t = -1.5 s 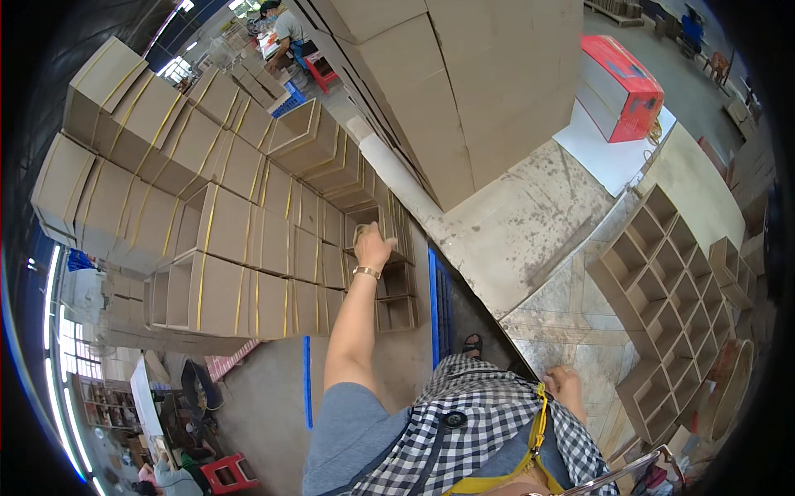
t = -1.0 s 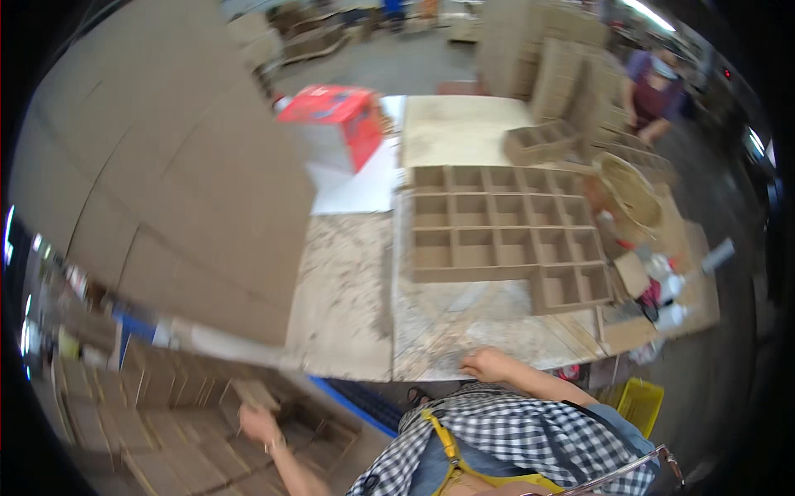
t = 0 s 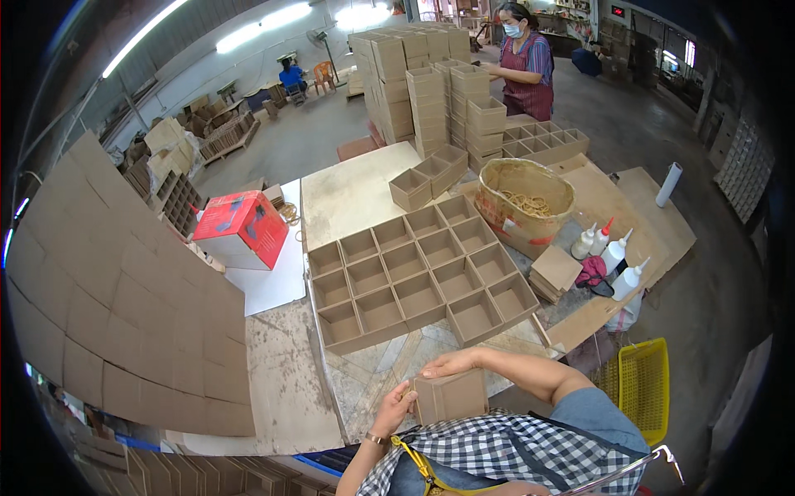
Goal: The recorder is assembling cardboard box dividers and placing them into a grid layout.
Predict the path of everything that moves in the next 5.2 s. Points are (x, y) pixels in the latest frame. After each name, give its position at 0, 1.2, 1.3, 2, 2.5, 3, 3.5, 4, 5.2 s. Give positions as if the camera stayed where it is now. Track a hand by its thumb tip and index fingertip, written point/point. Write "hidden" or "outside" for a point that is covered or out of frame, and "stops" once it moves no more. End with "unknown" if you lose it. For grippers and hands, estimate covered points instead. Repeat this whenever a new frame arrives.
small open cardboard box: (450, 397) (427, 362) (425, 364) (427, 330) (420, 336) (434, 334) stops
yellow rubber bands: (435, 397) (395, 385) (389, 389) (381, 403) (354, 438) (364, 437) (396, 357) (516, 160) hidden
left hand: (416, 394)/(413, 382) (410, 392)/(409, 382) (409, 397)/(405, 388) (386, 419)/(378, 423) (360, 446)/(356, 451) (377, 438)/(372, 434) (402, 369)/(407, 356) (519, 179)/(528, 174) (333, 465)/(326, 459)
right hand: (425, 376)/(421, 375) (414, 352)/(416, 346) (413, 355)/(415, 348) (446, 295)/(447, 298) (441, 354)/(438, 347) (441, 365)/(431, 361) (472, 369)/(473, 365) (475, 362)/(473, 361) (466, 370)/(465, 363)

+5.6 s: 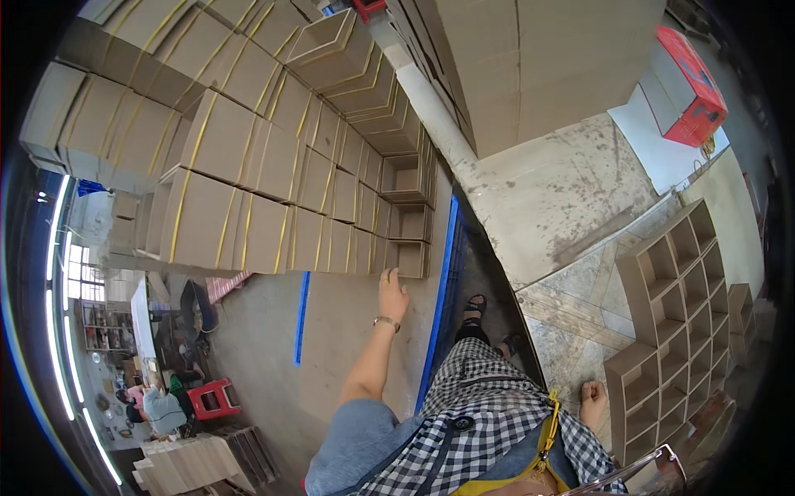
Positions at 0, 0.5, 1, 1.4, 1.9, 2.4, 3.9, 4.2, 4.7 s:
small open cardboard box: (407, 259) (407, 259) (407, 254) (438, 284) (578, 378) (578, 378) (606, 326) (616, 326) (625, 336)
yellow rubber bands: hidden hidden hidden hidden (593, 342) (559, 269) (518, 276) (559, 244) (603, 228)
left hand: (407, 288)/(397, 270) (412, 272)/(407, 273) (414, 257)/(402, 243) (431, 287)/(429, 272) (583, 345)/(588, 336) (554, 266)/(552, 265) (528, 267)/(523, 271) (570, 239)/(558, 247) (654, 185)/(645, 178)
right hand: (585, 384)/(585, 388) (553, 390)/(554, 389) (554, 382)/(554, 379) (549, 394)/(549, 391) (615, 329)/(592, 313) (614, 339)/(600, 319) (575, 347)/(579, 344) (598, 359)/(600, 353) (605, 362)/(611, 357)

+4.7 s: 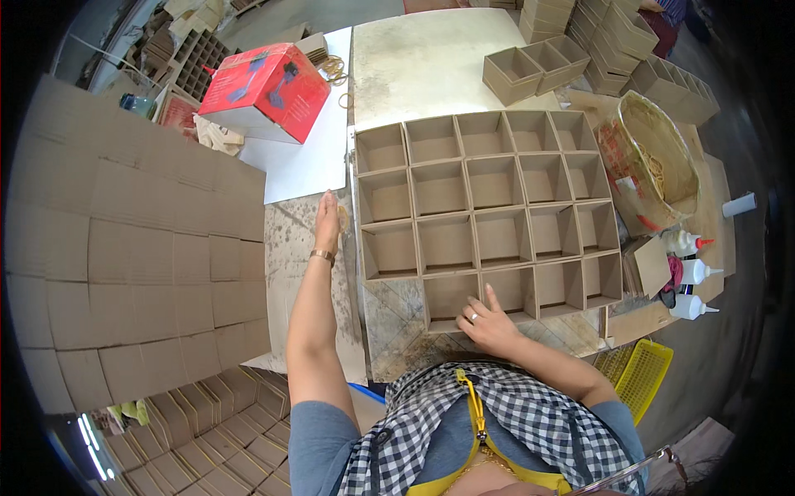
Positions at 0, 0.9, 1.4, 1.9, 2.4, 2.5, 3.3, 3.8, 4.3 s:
small open cardboard box: hidden hidden hidden (311, 406) (320, 401) (327, 405) (433, 424) (439, 403) (396, 402)
yellow rubber bands: (348, 282) (357, 188) (347, 300) hidden hidden hidden (384, 404) (352, 387) (387, 426)
left hand: (329, 196)/(328, 192) (348, 178)/(365, 179) (334, 294)/(344, 291) (347, 416)/(331, 413) (339, 403)/(341, 403) (343, 407)/(343, 408) (397, 408)/(393, 409) (364, 392)/(362, 389) (402, 429)/(400, 427)
right hand: (469, 328)/(468, 319) (507, 340)/(507, 336) (483, 349)/(484, 345) (468, 373)/(468, 368) (477, 384)/(478, 380) (463, 389)/(463, 385) (397, 401)/(394, 388) (414, 378)/(434, 358) (372, 383)/(397, 366)

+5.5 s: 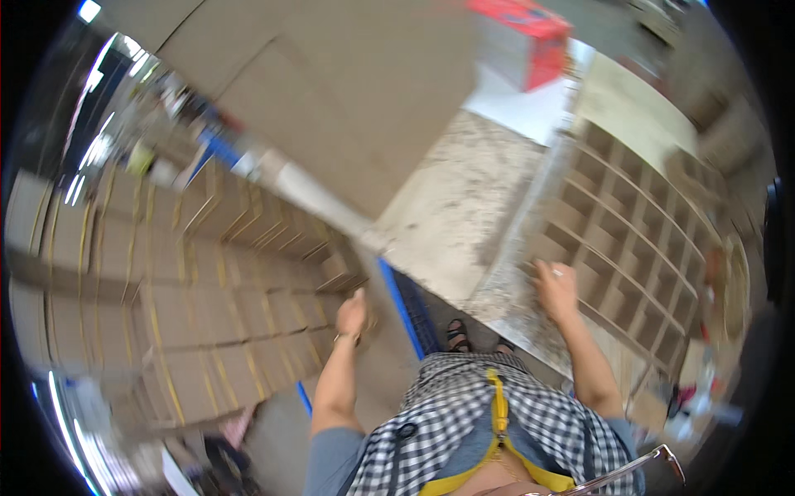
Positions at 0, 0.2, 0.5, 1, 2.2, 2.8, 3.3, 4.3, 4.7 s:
small open cardboard box: (335, 267) (335, 267) (333, 265) (338, 268) (532, 367) (513, 369) (551, 383) (635, 391) (638, 383)
yellow rubber bands: hidden hidden hidden (357, 285) (499, 341) (500, 272) (507, 227) (548, 348) (624, 327)
left hand: (362, 289)/(363, 305) (351, 278)/(341, 275) (357, 275)/(350, 280) (363, 285)/(353, 295) (510, 353)/(501, 346) (499, 274)/(493, 274) (510, 246)/(508, 248) (556, 352)/(547, 351) (630, 322)/(623, 318)
right hand: (542, 281)/(542, 265) (541, 308)/(540, 295) (516, 345)/(513, 338) (493, 331)/(491, 324) (535, 336)/(536, 330) (506, 341)/(522, 310) (556, 366)/(572, 371) (622, 414)/(625, 412) (614, 403)/(615, 398)

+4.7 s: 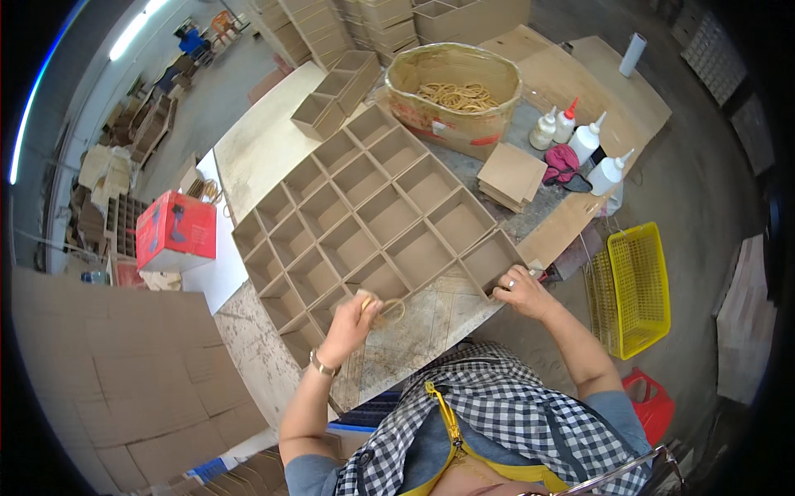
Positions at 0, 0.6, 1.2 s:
small open cardboard box: (494, 262) (489, 265) (476, 275)
yellow rubber bands: (384, 309) (455, 69) hidden
left hand: (378, 303)/(375, 307) (471, 86)/(456, 75) (338, 359)/(330, 349)
right hand: (506, 297)/(499, 296) (499, 302)/(501, 296) (481, 308)/(478, 297)

